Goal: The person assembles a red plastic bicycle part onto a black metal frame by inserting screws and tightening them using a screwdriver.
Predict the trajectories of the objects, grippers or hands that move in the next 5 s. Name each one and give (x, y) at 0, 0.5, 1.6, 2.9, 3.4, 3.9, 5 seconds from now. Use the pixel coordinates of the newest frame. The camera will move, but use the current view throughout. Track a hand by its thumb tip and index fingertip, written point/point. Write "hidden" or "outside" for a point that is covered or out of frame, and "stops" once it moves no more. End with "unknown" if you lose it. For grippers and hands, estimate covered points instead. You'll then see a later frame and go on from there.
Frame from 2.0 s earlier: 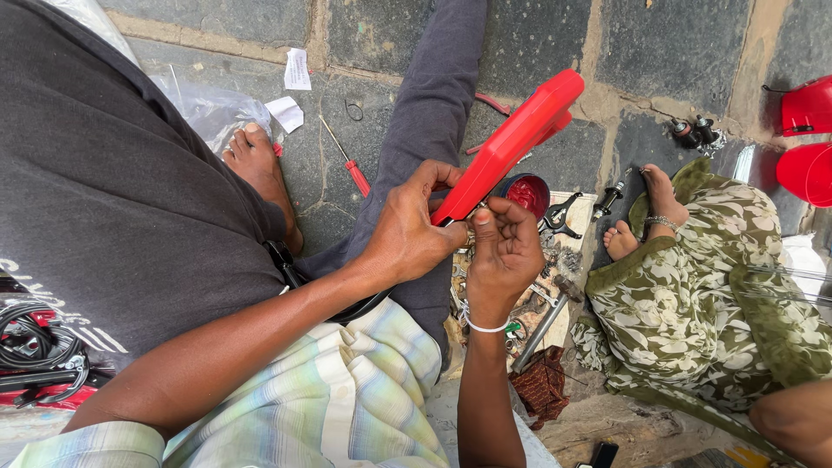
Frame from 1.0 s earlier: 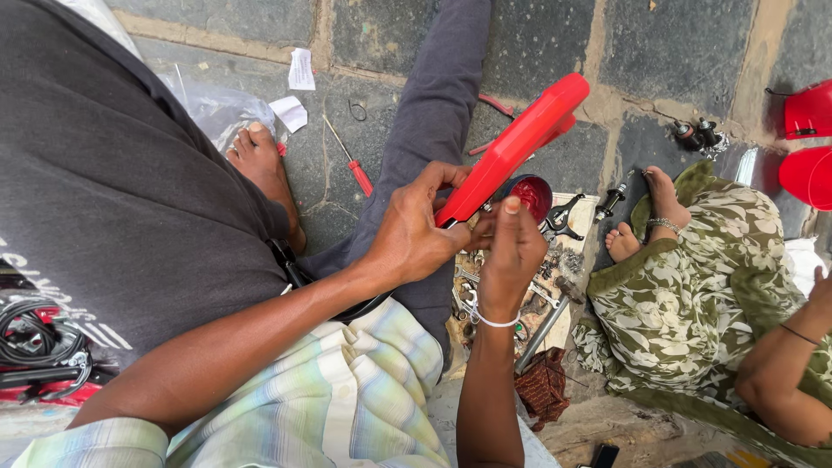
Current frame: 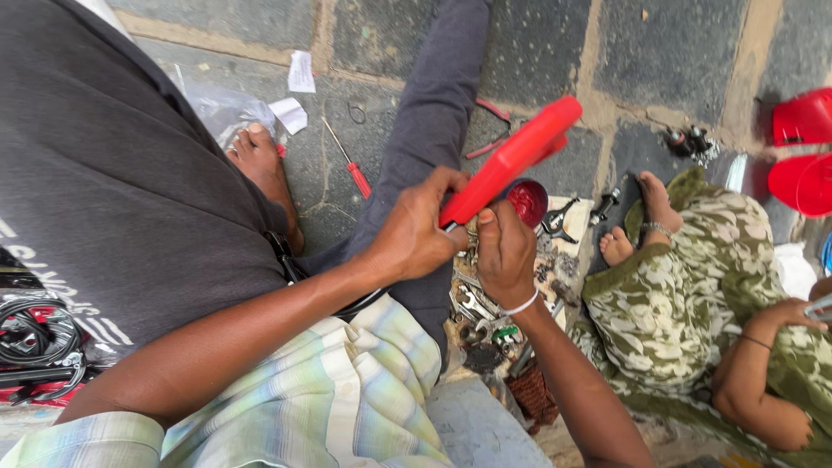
red plastic backrest with black metal frame: (512, 160) (491, 149) (478, 162) (485, 144) (485, 144) (485, 144) (506, 71)
silver screw: hidden hidden hidden (401, 133) (395, 134) (390, 142) (536, 193)
left hand: (466, 223)/(464, 186) (437, 236)/(419, 210) (11, 60)/(1, 48) (400, 141)/(397, 131) (387, 125)/(389, 124) (383, 120)/(387, 132) (442, 165)/(409, 97)
right hand: (484, 211)/(484, 218) (443, 182)/(445, 176) (380, 190)/(383, 168) (417, 131)/(407, 142) (399, 137)/(396, 140) (398, 141)/(397, 142) (553, 211)/(555, 192)

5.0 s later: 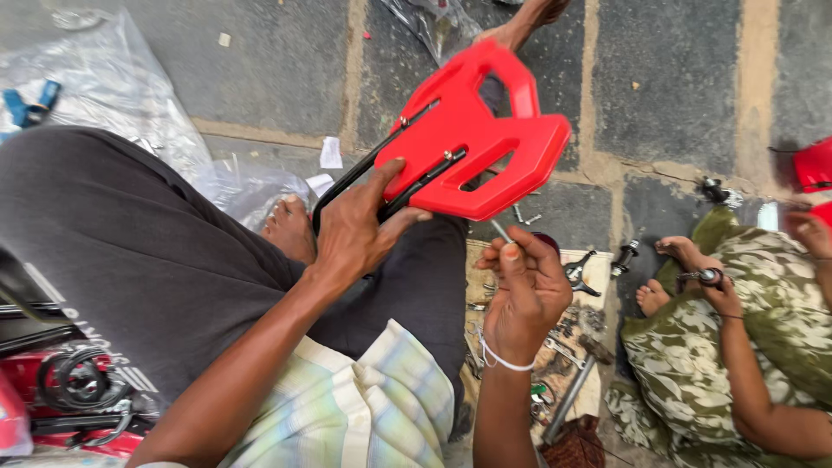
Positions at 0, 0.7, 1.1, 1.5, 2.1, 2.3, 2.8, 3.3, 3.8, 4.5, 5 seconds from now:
red plastic backrest with black metal frame: (471, 137) (371, 117) (374, 118) (380, 115) (393, 127) (394, 128) (410, 148) (401, 163) (412, 164) (417, 168) (422, 167)
silver screw: (502, 233) (340, 203) (320, 198) (325, 198) (351, 199) (354, 199) (371, 229) (352, 235) (358, 236) hidden hidden
left hand: (422, 215)/(391, 164) (299, 214)/(331, 221) (299, 220)/(335, 220) (309, 228)/(341, 218) (337, 231)/(349, 220) (341, 232)/(347, 217) (358, 256)/(369, 225) (380, 248)/(359, 193) (382, 247)/(355, 182) (382, 234)/(353, 181) (381, 230)/(356, 182)
right hand: (518, 248)/(520, 231) (354, 221)/(356, 206) (329, 213)/(332, 202) (336, 213)/(337, 204) (360, 217)/(365, 209) (359, 214)/(365, 206) (411, 102)/(435, 48) (391, 108)/(437, 66) (401, 110)/(454, 78) (397, 117)/(457, 83) (402, 123)/(462, 81)

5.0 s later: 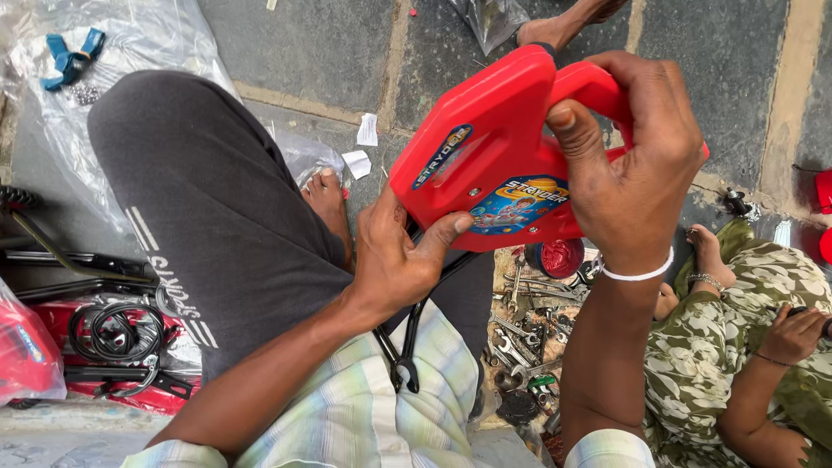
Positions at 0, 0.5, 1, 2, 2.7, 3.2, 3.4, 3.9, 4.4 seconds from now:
red plastic backrest with black metal frame: (510, 159) (639, 309) (613, 372) (572, 157) (498, 143) (324, 113) (339, 123) (335, 145) (340, 148)
small silver nut: hidden hidden hidden hidden hidden hidden (445, 184) (424, 181) (413, 181)
left hand: (467, 217)/(442, 167) (485, 312)/(499, 268) (487, 312)/(493, 303) (467, 226)/(472, 206) (416, 141)/(443, 151) (365, 185)/(397, 194) (374, 191)/(399, 202) (369, 188)/(397, 206) (365, 188)/(391, 195)
right hand: (544, 115)/(590, 80) (806, 303)/(803, 268) outside (656, 345)/(663, 323) (453, 170)/(435, 162) (477, 186)/(466, 187) (456, 189)/(436, 178) (422, 192)/(423, 173) (418, 188)/(415, 178)

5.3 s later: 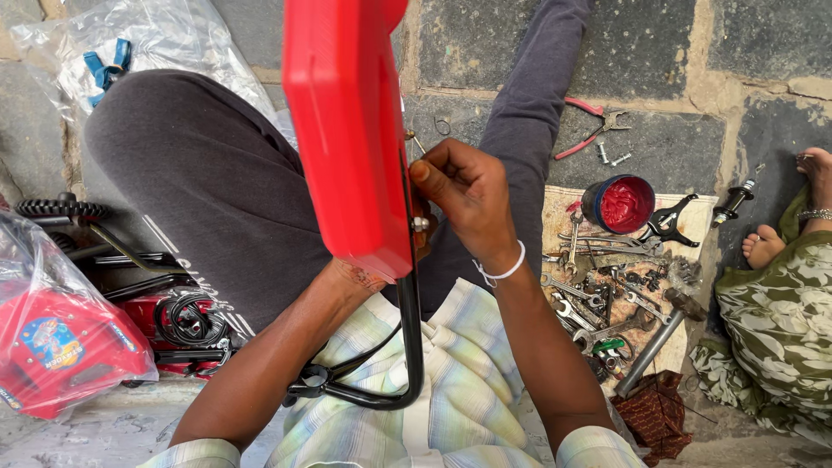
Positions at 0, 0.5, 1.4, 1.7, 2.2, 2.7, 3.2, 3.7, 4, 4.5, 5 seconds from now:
red plastic backrest with black metal frame: (348, 137) (330, 137) (339, 139) (338, 138) (345, 139) (337, 138) (339, 137) (338, 139) (339, 138) (339, 138) (346, 138)
right hand: (419, 169)/(418, 182) (425, 174)/(426, 156) (420, 178)/(417, 166) (421, 185)/(419, 165) (415, 183)/(417, 171) (415, 181)/(415, 174) (417, 171)/(420, 179) (441, 168)/(424, 180) (444, 162)/(430, 185) (422, 165)/(425, 190) (431, 167)/(429, 175)

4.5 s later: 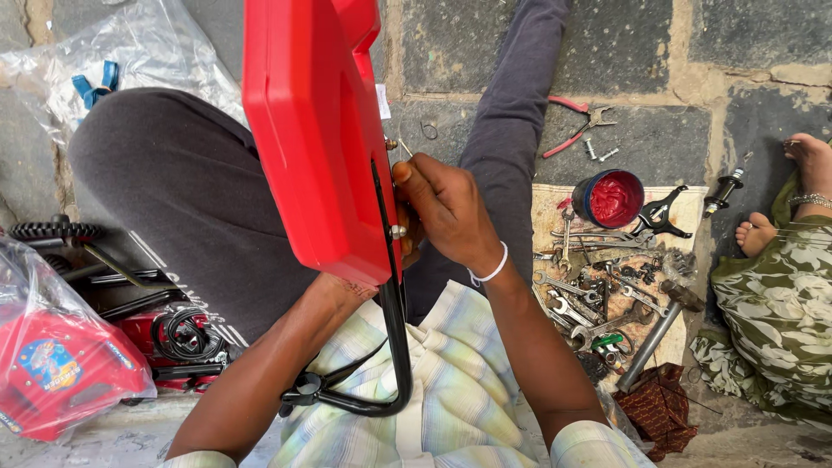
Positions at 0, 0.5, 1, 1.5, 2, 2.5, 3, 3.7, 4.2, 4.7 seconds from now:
red plastic backrest with black metal frame: (320, 143) (327, 142) (326, 143) (347, 111) (423, 125) (485, 159) (511, 185) (509, 176) (482, 158) (480, 175)
silver screw with nut: hidden hidden hidden hidden hidden hidden hidden hidden (121, 240) (469, 129)
left hand: (362, 185)/(396, 199) (361, 186)/(397, 201) (362, 183)/(400, 200) (340, 171)/(369, 168) (389, 185)/(399, 196) (382, 296)/(376, 239) (118, 164)/(116, 161) (126, 149)/(120, 146) (95, 183)/(39, 135) (467, 133)/(468, 125)
right hand: (404, 166)/(409, 191) (411, 168)/(411, 176) (404, 180)/(406, 181) (467, 160)/(449, 167) (466, 234)/(471, 210) (433, 185)/(459, 150) (458, 159)/(472, 150) (457, 155)/(478, 139) (456, 143)/(469, 140) (472, 155)/(485, 126)

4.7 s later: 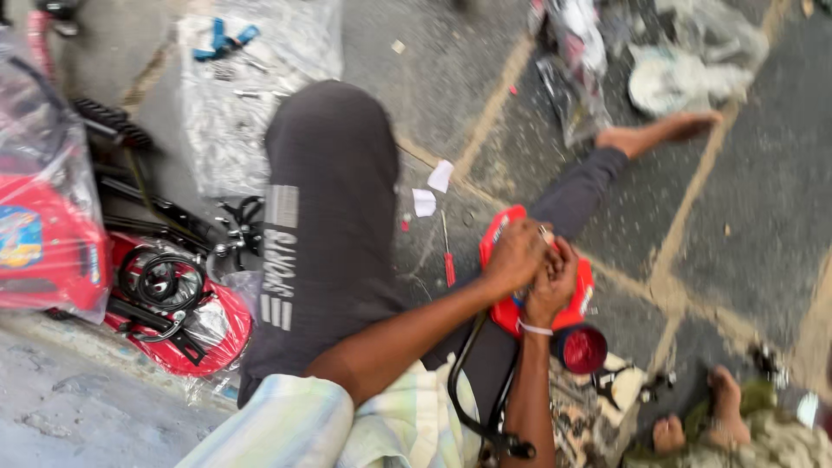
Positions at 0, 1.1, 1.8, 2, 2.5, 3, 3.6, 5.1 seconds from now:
red plastic backrest with black metal frame: (536, 273) (536, 273) (536, 273) (536, 273) (536, 273) (536, 273) (536, 273) (548, 258)
left hand: (545, 238)/(543, 232) (550, 246)/(545, 234) (561, 256)/(558, 233) (569, 248)/(556, 236) (517, 232)/(500, 241) (544, 225)/(543, 216) (555, 236)/(540, 231) (539, 246)/(528, 248)
right hand: (541, 254)/(558, 240) (549, 257)/(551, 249) (556, 260)/(558, 252) (561, 255)/(560, 251) (516, 248)/(514, 240) (529, 244)/(529, 235) (542, 245)/(542, 236) (589, 258)/(594, 250)

